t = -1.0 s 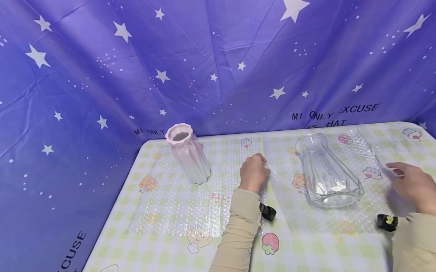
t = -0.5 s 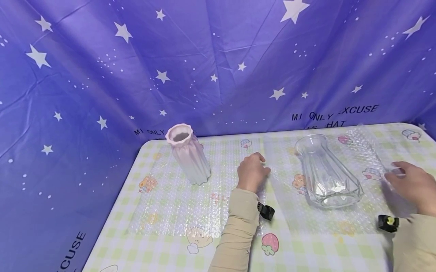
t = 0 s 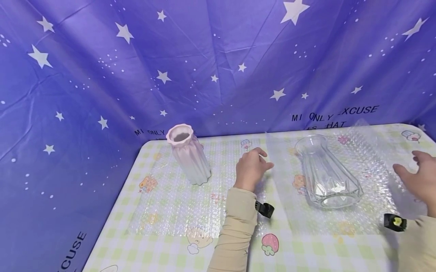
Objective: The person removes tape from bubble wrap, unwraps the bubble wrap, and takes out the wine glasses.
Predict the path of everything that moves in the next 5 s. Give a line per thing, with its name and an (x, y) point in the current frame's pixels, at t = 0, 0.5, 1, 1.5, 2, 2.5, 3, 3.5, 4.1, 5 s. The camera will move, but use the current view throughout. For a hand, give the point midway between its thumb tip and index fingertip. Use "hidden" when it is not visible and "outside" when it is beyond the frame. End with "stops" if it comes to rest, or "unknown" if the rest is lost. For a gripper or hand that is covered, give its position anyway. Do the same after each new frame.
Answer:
clear glass vase: (327, 175) (327, 175) (327, 175) (328, 175) (328, 175) (328, 175) (331, 163) (336, 157) (340, 152) (336, 155)
left hand: (276, 161) (293, 150) (317, 159) (324, 165) (324, 164) (324, 164) (329, 158) (334, 155) (334, 153) (333, 151)
right hand: (418, 157) (401, 140) (354, 147) (340, 157) (340, 157) (340, 156) (349, 149) (356, 144) (358, 147) (350, 152)

